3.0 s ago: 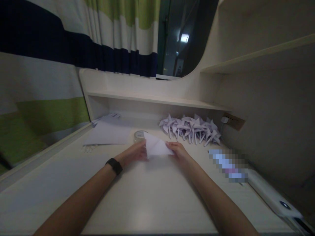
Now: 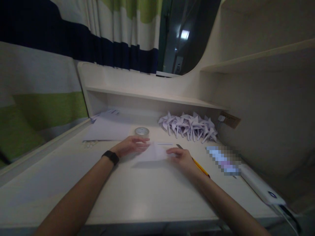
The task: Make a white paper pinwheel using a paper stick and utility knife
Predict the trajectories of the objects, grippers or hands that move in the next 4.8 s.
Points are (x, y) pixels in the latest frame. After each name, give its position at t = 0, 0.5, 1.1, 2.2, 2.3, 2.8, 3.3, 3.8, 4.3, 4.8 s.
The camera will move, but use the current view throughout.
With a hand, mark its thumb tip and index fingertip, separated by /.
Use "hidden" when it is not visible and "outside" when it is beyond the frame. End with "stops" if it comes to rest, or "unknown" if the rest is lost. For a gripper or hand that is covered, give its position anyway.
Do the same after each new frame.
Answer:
folded white paper square: (154, 153) (161, 163) (165, 164) (167, 166) (166, 166) (166, 167) (157, 170) (159, 166) (161, 169) (162, 170)
yellow utility knife: (196, 163) (196, 163) (192, 161) (188, 171) (188, 172) (188, 172) (185, 166) (182, 175) stops
left hand: (142, 149)/(146, 143) (163, 159)/(166, 149) (164, 161)/(166, 154) (163, 161)/(164, 157) (162, 160)/(163, 157) (162, 162)/(167, 150) (156, 159)/(163, 150) (156, 155)/(162, 153) (163, 163)/(165, 162) (164, 167)/(169, 159)
right hand: (168, 158)/(167, 153) (168, 173)/(165, 170) (189, 161)/(191, 160) (187, 174)/(181, 172) (187, 175)/(182, 173) (187, 174)/(184, 173) (190, 173)/(185, 168) (184, 178)/(182, 179) (182, 178)/(180, 177) (179, 177)/(174, 172)

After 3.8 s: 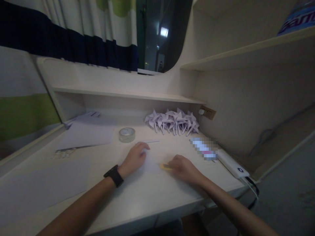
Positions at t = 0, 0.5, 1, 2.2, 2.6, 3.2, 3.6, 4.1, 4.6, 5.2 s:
folded white paper square: (147, 164) (149, 166) (150, 166) (151, 168) (151, 168) (140, 164) (141, 165) (141, 165) (143, 166) (144, 166)
yellow utility knife: (168, 168) (168, 169) (167, 168) (174, 174) (174, 172) (170, 169) stops
left hand: (143, 153)/(149, 150) (151, 160)/(153, 159) (152, 164)/(156, 156) (153, 163)/(155, 155) (152, 163)/(155, 155) (150, 180)/(156, 167) (149, 181)/(158, 168) (148, 180)/(154, 166) (146, 167)/(150, 158) (146, 168)/(150, 158)
right hand: (171, 170)/(170, 171) (170, 170)/(168, 170) (167, 170)/(162, 167) (160, 183)/(157, 176) (161, 186)/(156, 177) (165, 173)/(160, 164) (168, 171)/(164, 168) (164, 180)/(157, 171) (163, 181)/(157, 171) (163, 178)/(157, 171)

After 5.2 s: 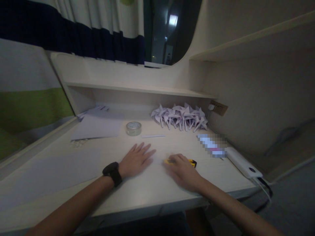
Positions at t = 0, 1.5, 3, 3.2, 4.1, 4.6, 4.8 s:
folded white paper square: (150, 159) (152, 160) (150, 160) (149, 159) (144, 161) (145, 156) (146, 146)
yellow utility knife: (174, 162) (173, 162) (177, 164) (182, 160) (184, 159) stops
left hand: (152, 161)/(156, 151) (151, 159)/(156, 151) (152, 166)/(151, 151) (152, 166)/(151, 154) (140, 173)/(146, 162) (139, 159)/(137, 163) (143, 147)/(142, 150)
right hand: (169, 172)/(162, 164) (173, 164)/(166, 161) (179, 165)/(171, 163) (182, 162)/(176, 159) stops

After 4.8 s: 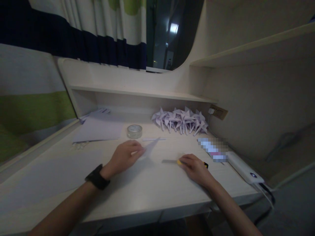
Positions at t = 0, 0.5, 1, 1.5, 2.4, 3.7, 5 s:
folded white paper square: (147, 149) (141, 154) (143, 155) (147, 165) (151, 166) (150, 161) (151, 165)
yellow utility knife: (185, 163) (184, 161) (180, 162) (173, 161) (173, 161) (174, 168) (174, 169)
left hand: (144, 150)/(142, 154) (142, 147)/(144, 148) (143, 148)/(143, 150) (143, 161)/(138, 160) (157, 175)/(160, 155) (142, 150)/(145, 148) (154, 170)/(157, 157)
right hand: (181, 164)/(178, 162) (182, 163)/(178, 158) (176, 163)/(173, 161) (170, 162)/(168, 162) (169, 162)/(168, 163) (170, 170)/(169, 172) (169, 171)/(169, 174)

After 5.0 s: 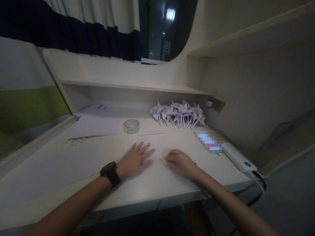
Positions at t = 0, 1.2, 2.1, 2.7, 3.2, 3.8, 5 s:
folded white paper square: (149, 158) hidden (145, 155) (139, 155) (134, 153) (138, 150) (142, 140)
yellow utility knife: (171, 161) (171, 162) (180, 158) (180, 149) (183, 151) stops
right hand: (167, 163)/(167, 166) (165, 165)/(163, 164) (178, 162)/(174, 160) (176, 150)/(172, 146) (143, 142)/(140, 134) (144, 142)/(147, 143) (155, 141)/(154, 137)

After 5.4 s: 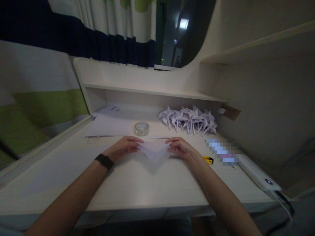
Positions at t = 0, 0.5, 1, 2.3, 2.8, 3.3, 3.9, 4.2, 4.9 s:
folded white paper square: (154, 149) (154, 142) (154, 147) (153, 170) (154, 173) (154, 173) (154, 173) (154, 173) (155, 168)
yellow utility knife: (194, 159) (194, 159) (194, 159) (194, 159) (194, 159) (194, 159) (194, 159) (191, 158) (181, 158)
left hand: (141, 146)/(143, 143) (140, 140)/(141, 138) (141, 139)/(142, 137) (150, 186)/(156, 166) (147, 187)/(153, 168) (122, 199)/(132, 177) (155, 166)/(160, 158) (152, 162)/(160, 156) (150, 156)/(156, 152)
right hand: (169, 147)/(167, 143) (170, 142)/(167, 138) (166, 141)/(165, 139) (164, 188)/(159, 169) (164, 194)/(158, 172) (173, 191)/(167, 171) (187, 174)/(182, 161) (196, 160)/(193, 151) (186, 161)/(180, 157)

